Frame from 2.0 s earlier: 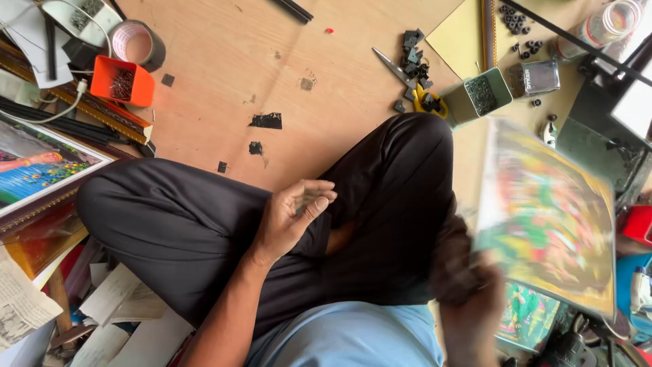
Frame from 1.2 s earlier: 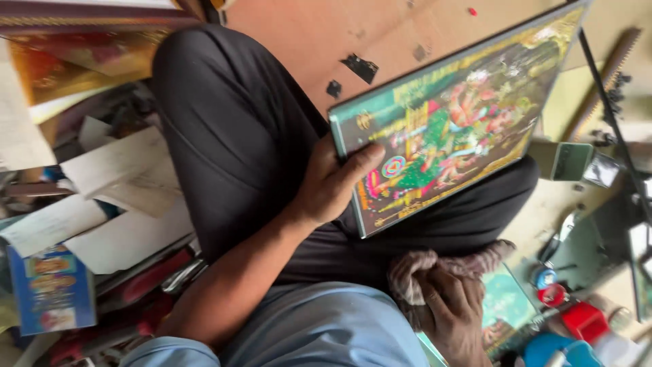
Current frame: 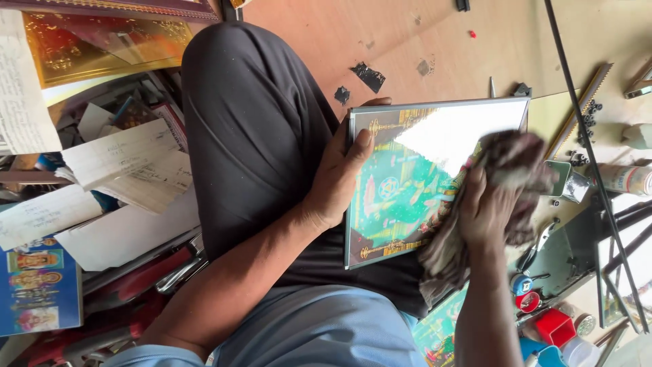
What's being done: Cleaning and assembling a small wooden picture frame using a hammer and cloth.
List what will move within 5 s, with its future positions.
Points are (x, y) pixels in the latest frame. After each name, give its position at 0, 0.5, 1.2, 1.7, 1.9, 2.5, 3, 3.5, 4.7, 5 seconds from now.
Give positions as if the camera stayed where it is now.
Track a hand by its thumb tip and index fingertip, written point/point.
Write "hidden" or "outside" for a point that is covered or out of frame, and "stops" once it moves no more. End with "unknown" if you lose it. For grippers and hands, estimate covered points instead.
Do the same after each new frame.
small black-edged picture frame: (433, 175) (450, 179) (593, 201) (613, 234) (618, 242) (436, 36) (427, 50) (415, 52) (435, 50) (427, 52)
brown checkered cloth: (494, 199) (437, 235) (570, 188) (601, 242) (630, 291) (452, 259) (373, 224) (378, 221) stops
left hand: (368, 133)/(387, 104) (380, 126)/(389, 114) (521, 178)/(529, 168) (530, 191)/(521, 181) (513, 168)/(509, 163) (544, 90)/(552, 90) (506, 94)/(557, 66) (533, 124)/(522, 67) (549, 122)/(597, 86) (528, 115)/(557, 60)
right hand: (480, 172)/(522, 149) (373, 260)/(378, 246) (502, 226)/(515, 203) (625, 231)/outside outside (446, 276)/(450, 262) (375, 280)/(374, 243) (500, 125)/(503, 105) (530, 104)/(528, 89) (533, 123)/(536, 115)

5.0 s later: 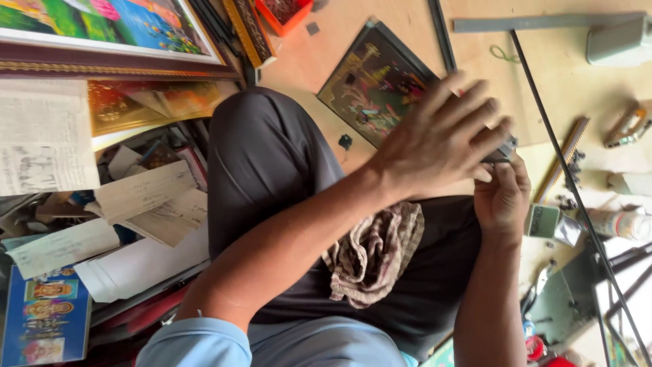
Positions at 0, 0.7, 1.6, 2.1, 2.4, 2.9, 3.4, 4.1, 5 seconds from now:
small black-edged picture frame: (402, 102) (387, 101) (376, 94) (373, 93) (377, 94) (369, 93) (360, 76) (377, 95) (405, 100)
small black corner piece: (506, 153) (497, 150) (483, 149) (483, 150) (480, 152) (477, 150) (482, 149) hidden (502, 158)
left hand: (488, 154)/(504, 110) (475, 137)/(461, 127) (481, 177)/(462, 117) (492, 163)/(463, 123) (494, 172)/(463, 128) (504, 194)/(484, 155) (397, 75)/(417, 109) (473, 162)/(475, 142) (489, 153)/(497, 139)
right hand: (498, 162)/(500, 155) (506, 160)/(513, 144) (490, 181)/(498, 163) (466, 198)/(499, 156) (438, 198)/(506, 159) (452, 164)/(499, 99) (431, 109)/(444, 121) (516, 183)/(524, 160) (524, 216)/(529, 217)

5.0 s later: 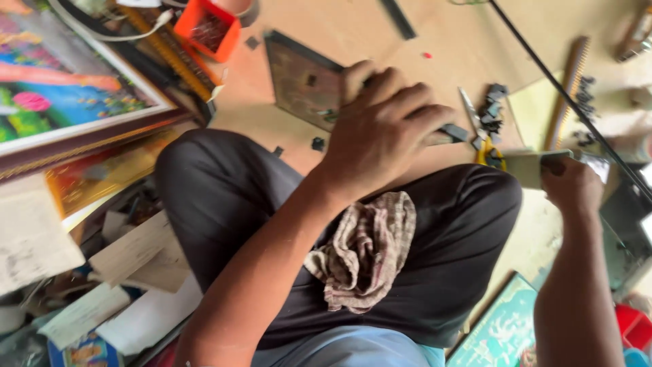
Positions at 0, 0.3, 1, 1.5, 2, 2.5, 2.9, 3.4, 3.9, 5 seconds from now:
small black-edged picture frame: (341, 97) (339, 92) (338, 94) (340, 93) (338, 97) (339, 91) (325, 96) (339, 90) (338, 101) (330, 106)
small black corner piece: (457, 134) (465, 135) (461, 136) (459, 136) (460, 139) (458, 136) (457, 139) (456, 141) (455, 144) (448, 144)
left hand: (443, 131)/(447, 115) (446, 131)/(453, 112) (438, 126)/(450, 115) (468, 165)/(438, 102) (470, 156)/(461, 105) (465, 154)/(447, 115) (448, 156)/(437, 119) (444, 137)/(437, 126) (465, 157)/(439, 123) (453, 152)/(436, 127)
right hand: (541, 167)/(547, 166) (547, 169)/(548, 170) (573, 175)/(577, 175) (563, 165)/(560, 164) (507, 145)/(509, 148) (475, 130)/(480, 130) (467, 145)/(461, 134) (455, 141)/(469, 131) (496, 147)/(493, 146) (539, 257)/(542, 245)

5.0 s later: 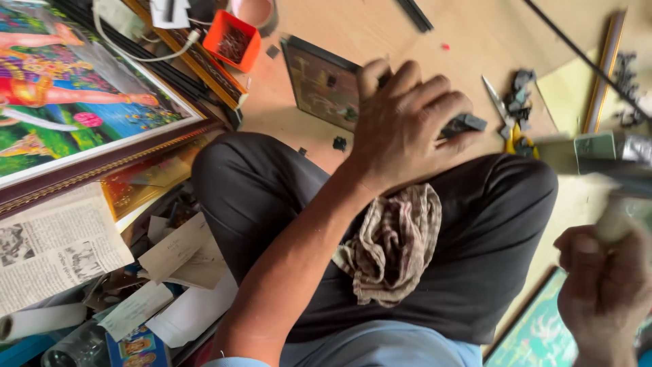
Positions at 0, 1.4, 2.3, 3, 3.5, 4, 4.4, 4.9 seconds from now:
small black-edged picture frame: (351, 94) (356, 112) (448, 99) (455, 113) (445, 115) (444, 109) (419, 103) (412, 106)
wooden-handled hammer: (617, 209) (598, 210) hidden hidden hidden hidden hidden hidden
small black corner piece: (476, 123) (473, 140) hidden hidden hidden hidden hidden hidden
left hand: (481, 132)/(461, 107) (450, 118)/(460, 108) (402, 87)/(400, 72) (414, 90)/(412, 71) (412, 85)/(409, 75) (409, 82)/(409, 67) (402, 77)/(392, 63) (401, 80)/(392, 68)
right hand: (584, 243)/(588, 229) (575, 232)/(575, 250) (608, 160)/(598, 158) (581, 170)/(584, 165) (589, 160)/(590, 160) (563, 89)/(568, 78) (424, 52)/(434, 52) (416, 68)/(416, 68)

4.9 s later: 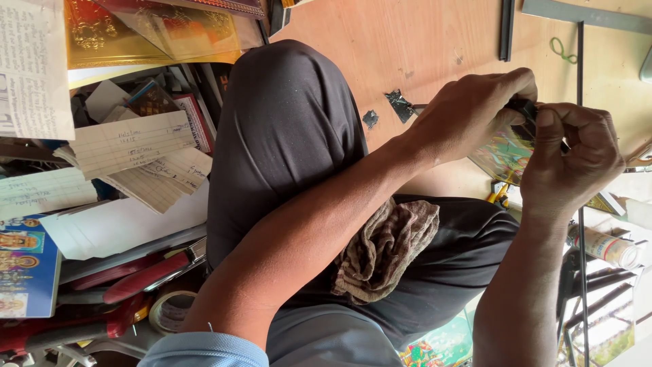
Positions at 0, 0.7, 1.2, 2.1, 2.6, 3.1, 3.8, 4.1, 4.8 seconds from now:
small black-edged picture frame: (514, 151) (528, 162) (548, 163) (570, 173) (571, 174) (564, 177) (554, 169) (547, 172) (555, 169)
wooden-handled hammer: hidden hidden hidden hidden (583, 314) (609, 200) (628, 210) (566, 179) outside
left hand: (520, 120)/(522, 103) (532, 115)/(535, 104) (535, 115)/(538, 111) (541, 119)/(539, 116) (547, 121)/(543, 119) (544, 121)/(538, 119) (535, 118)/(534, 116) (529, 121)/(526, 120) (519, 120)/(529, 100)
right hand: (544, 118)/(544, 118) (537, 131)/(545, 108) (538, 148)/(554, 107) (450, 283)/(450, 277) (564, 315)/(583, 299) (585, 236)/(610, 215) (608, 262)/(583, 263) (576, 231)/(578, 210) (610, 264)/(618, 222)

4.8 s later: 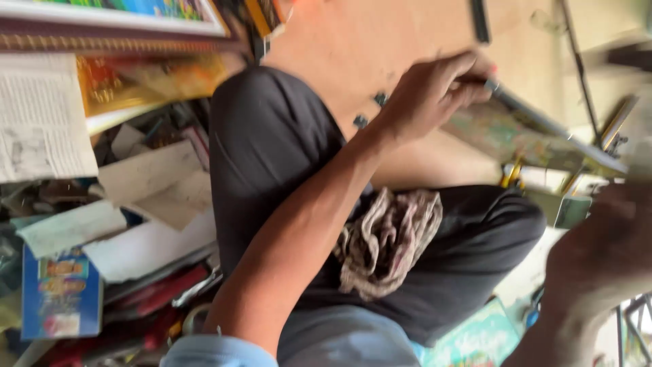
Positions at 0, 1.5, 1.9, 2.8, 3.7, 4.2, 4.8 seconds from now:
small black-edged picture frame: (525, 133) (499, 132) (475, 130) (473, 126) (418, 85) (397, 58) (397, 70)
wooden-handled hammer: (640, 133) (392, 288) stops
left hand: (478, 94)/(484, 74) (447, 35)/(452, 51) (426, 23)/(441, 47) (472, 49)/(453, 38) (493, 137)/(511, 116) (480, 119)/(486, 99) (504, 148)/(489, 111)

